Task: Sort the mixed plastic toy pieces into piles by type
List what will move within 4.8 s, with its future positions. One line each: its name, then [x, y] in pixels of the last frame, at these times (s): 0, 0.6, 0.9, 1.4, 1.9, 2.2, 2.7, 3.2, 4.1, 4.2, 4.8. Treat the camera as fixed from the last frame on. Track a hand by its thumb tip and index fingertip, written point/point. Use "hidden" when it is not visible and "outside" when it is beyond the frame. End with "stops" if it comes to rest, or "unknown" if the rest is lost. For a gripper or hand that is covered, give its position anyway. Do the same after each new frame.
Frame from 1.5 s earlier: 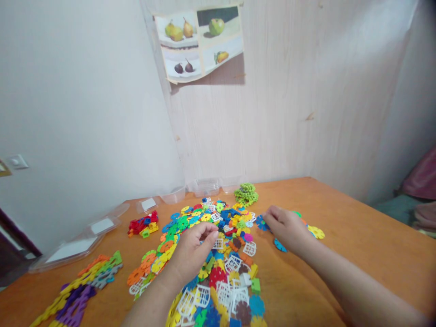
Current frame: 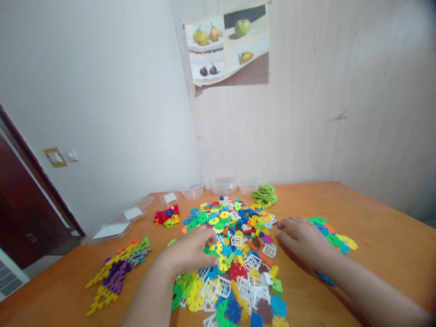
small orange block: [266, 260] [266, 260] [266, 260] [266, 260] [265, 258] [264, 256] [262, 254] [249, 240] hidden hidden hidden
left hand: [214, 262]/[217, 248] [220, 249]/[224, 244] [224, 253]/[229, 247] [221, 248]/[223, 247] [246, 255]/[249, 259] [248, 256]/[251, 261] [252, 256]/[257, 253] [251, 246]/[253, 240] [165, 217]/[162, 217] [163, 217]/[161, 216] [213, 211]/[213, 216]
right hand: [281, 231]/[278, 232] [277, 231]/[273, 231] [273, 235]/[268, 237] [272, 235]/[268, 238] [272, 250]/[279, 257] [270, 256]/[277, 259] [266, 250]/[273, 255] [255, 237]/[256, 248] [271, 224]/[278, 240] [271, 224]/[278, 241] [275, 248]/[273, 250]

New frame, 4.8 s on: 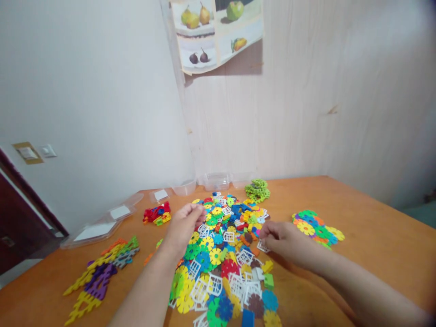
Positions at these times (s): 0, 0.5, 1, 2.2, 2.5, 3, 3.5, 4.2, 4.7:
orange building block: [248, 239] [253, 247] [246, 240] hidden hidden hidden hidden hidden hidden
blue square block: [248, 318] [248, 318] [248, 318] [248, 318] [248, 318] [248, 318] [246, 319] [244, 243] [244, 234]
left hand: [204, 208]/[204, 213] [239, 235]/[240, 242] [248, 245]/[246, 242] [149, 219]/[152, 216] [152, 218]/[153, 214] [192, 205]/[192, 208] [220, 219]/[219, 226] [247, 251]/[252, 244] [246, 239]/[248, 235]
right hand: [267, 242]/[265, 245] [262, 253]/[259, 256] [247, 245]/[244, 247] [262, 228]/[260, 233] [262, 228]/[261, 233] [271, 283]/[273, 274] outside/[252, 323] [251, 253]/[252, 252] [247, 245]/[246, 246]

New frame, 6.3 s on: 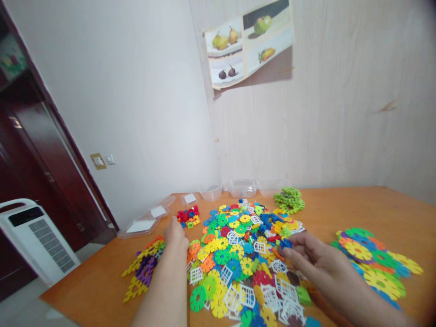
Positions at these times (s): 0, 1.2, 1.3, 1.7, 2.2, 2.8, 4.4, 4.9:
left hand: [180, 216]/[182, 218] [200, 208]/[198, 207] [191, 214]/[188, 214] [187, 222]/[184, 221] unknown
right hand: [284, 250]/[284, 254] [285, 259]/[279, 257] [285, 259]/[279, 260] [288, 256]/[283, 264] [289, 252]/[283, 258] [297, 242]/[292, 237] [288, 245]/[283, 248] [288, 245]/[284, 250]

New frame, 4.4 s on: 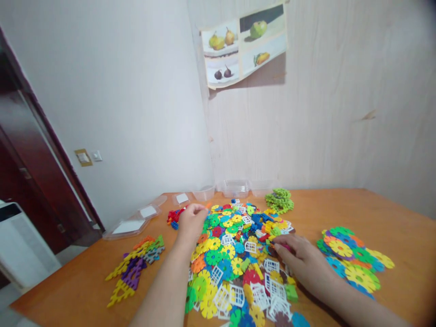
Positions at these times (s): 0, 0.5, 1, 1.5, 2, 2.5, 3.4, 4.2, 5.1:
left hand: [207, 211]/[205, 212] [180, 219]/[178, 223] [181, 217]/[182, 219] [239, 225]/[241, 228] [260, 248]/[265, 250] [271, 255]/[266, 252] unknown
right hand: [277, 245]/[273, 248] [278, 244]/[273, 250] [283, 246]/[275, 247] [277, 253]/[272, 251] [284, 247]/[281, 250] [287, 240]/[282, 243] [285, 237]/[282, 244] [284, 238]/[282, 245] [306, 303]/[291, 289]

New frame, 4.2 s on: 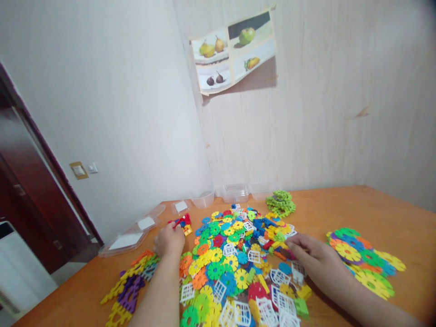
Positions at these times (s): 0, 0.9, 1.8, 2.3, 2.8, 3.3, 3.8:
lime green square block: [300, 307] [299, 300] [204, 246] [173, 228] [181, 231] stops
small yellow block: [305, 292] [305, 292] [305, 292] [305, 292] [305, 292] [303, 285] [284, 268]
left hand: [180, 225]/[177, 224] [265, 254]/[267, 261] [221, 223]/[219, 221] [168, 220]/[170, 220] [173, 222]/[170, 220] [234, 224]/[234, 227] [278, 271]/[277, 263]
right hand: [289, 245]/[286, 252] [317, 317]/[300, 301] [285, 260]/[278, 249] [289, 250]/[284, 240] [294, 247]/[290, 246] [317, 285]/[302, 284] [289, 275]/[297, 286]

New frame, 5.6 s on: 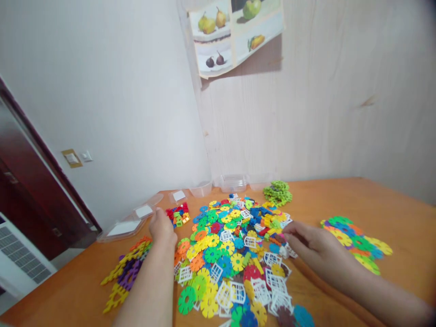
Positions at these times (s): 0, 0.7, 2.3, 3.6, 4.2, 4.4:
small white block: [285, 252] [284, 249] [167, 220] [172, 219] stops
right hand: [286, 238]/[287, 247] [288, 251]/[286, 253] [279, 246]/[272, 235] [290, 245]/[283, 248] [299, 240]/[294, 244] [293, 251]/[291, 252]

